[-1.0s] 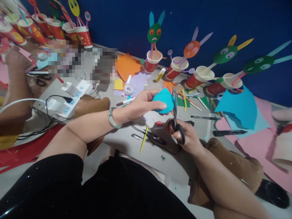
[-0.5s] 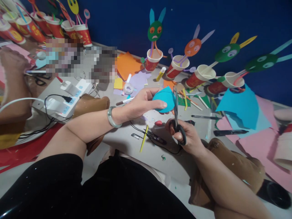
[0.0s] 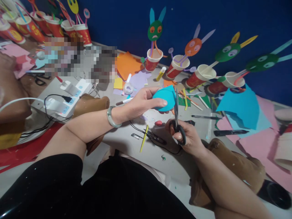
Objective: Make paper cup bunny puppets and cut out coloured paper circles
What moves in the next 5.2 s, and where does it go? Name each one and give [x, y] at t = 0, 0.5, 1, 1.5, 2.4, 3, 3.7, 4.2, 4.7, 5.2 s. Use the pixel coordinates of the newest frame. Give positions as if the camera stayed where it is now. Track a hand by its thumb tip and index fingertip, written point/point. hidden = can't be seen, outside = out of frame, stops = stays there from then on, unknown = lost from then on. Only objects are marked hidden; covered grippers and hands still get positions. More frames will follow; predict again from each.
turquoise paper circle: [165, 99] [165, 103] [165, 103] [165, 103] [164, 102] [162, 103] [162, 105] [161, 106] stops
left hand: [176, 100]/[166, 103] [179, 105]/[163, 106] [177, 106]/[164, 106] [177, 107]/[165, 105] [176, 108]/[164, 105] [181, 108]/[162, 108] [173, 110]/[161, 108] [171, 111]/[160, 110] [170, 112]/[160, 112] [171, 112]/[161, 112]

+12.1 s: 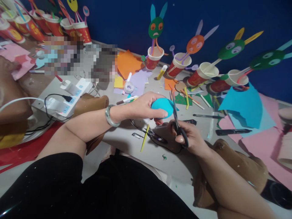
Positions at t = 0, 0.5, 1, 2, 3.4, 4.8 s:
black-handled scissors: [176, 120] [178, 121] [178, 121] [179, 121] [231, 109] [201, 141]
turquoise paper circle: [162, 108] [163, 106] [163, 105] [163, 104] [159, 93] [158, 91]
left hand: [171, 118]/[165, 113] [172, 119]/[165, 113] [171, 117]/[162, 112] [169, 115]/[162, 112] [157, 93]/[157, 95] [157, 94]/[156, 92]
right hand: [175, 139]/[176, 136] [176, 138]/[178, 136] [176, 138]/[178, 136] [178, 139]/[176, 136] [214, 114]/[210, 120] [194, 150]/[204, 153]

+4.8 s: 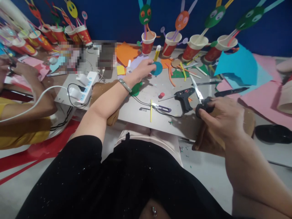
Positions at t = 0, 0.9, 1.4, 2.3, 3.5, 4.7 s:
black-handled scissors: [201, 100] [203, 113] [218, 129] [198, 124] [202, 82] [196, 84]
turquoise paper circle: [156, 68] [156, 61] [162, 76] [156, 87] stops
left hand: [156, 72]/[155, 70] [155, 70]/[154, 67] [159, 77]/[157, 72] [145, 84]/[146, 80] [132, 79]/[136, 78] [136, 79]/[136, 80]
right hand: [196, 109]/[205, 110] [202, 120]/[209, 123] [221, 132]/[226, 136] [199, 127]/[205, 130] [196, 91]/[203, 91] [194, 90]/[199, 93]

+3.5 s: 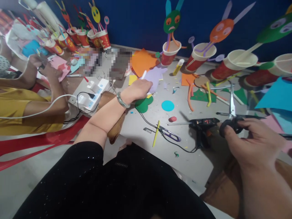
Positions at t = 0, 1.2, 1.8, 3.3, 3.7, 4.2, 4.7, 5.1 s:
black-handled scissors: [232, 116] [221, 118] [221, 117] [218, 117] stops
small yellow paper scrap: [149, 96] [149, 96] [149, 96] [149, 96] [153, 95] [158, 95] [163, 94] [163, 98]
left hand: [142, 91]/[148, 90] [147, 92]/[148, 93] [148, 91]/[149, 92] [147, 91]/[148, 91] [148, 89]/[149, 90] [149, 90]/[150, 91] [157, 90]/[159, 91] [158, 94]/[162, 92]
right hand: [219, 124]/[230, 126] [217, 124]/[223, 130] [214, 124]/[222, 128] [214, 125]/[220, 127] [213, 125]/[218, 127] stops

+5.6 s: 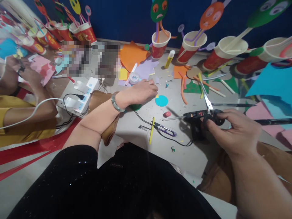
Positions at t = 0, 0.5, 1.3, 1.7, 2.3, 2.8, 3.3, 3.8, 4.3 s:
black-handled scissors: [210, 109] [210, 109] [212, 108] [203, 113] [191, 121] stops
small yellow paper scrap: [157, 95] [156, 90] stops
white tape roll: [134, 78] [134, 78] [134, 78] [136, 76] [134, 70] hidden hidden hidden hidden
left hand: [150, 94]/[151, 100] [148, 91]/[150, 96] [137, 84]/[144, 72] [135, 82]/[141, 72] [135, 71]/[136, 74] [137, 72]/[138, 74] [138, 80]/[141, 78] [132, 70]/[135, 69] [130, 71]/[136, 69]
right hand: [205, 118]/[212, 119] [205, 117]/[210, 119] [203, 117]/[211, 118] [199, 121]/[208, 123] [192, 126]/[201, 129] stops

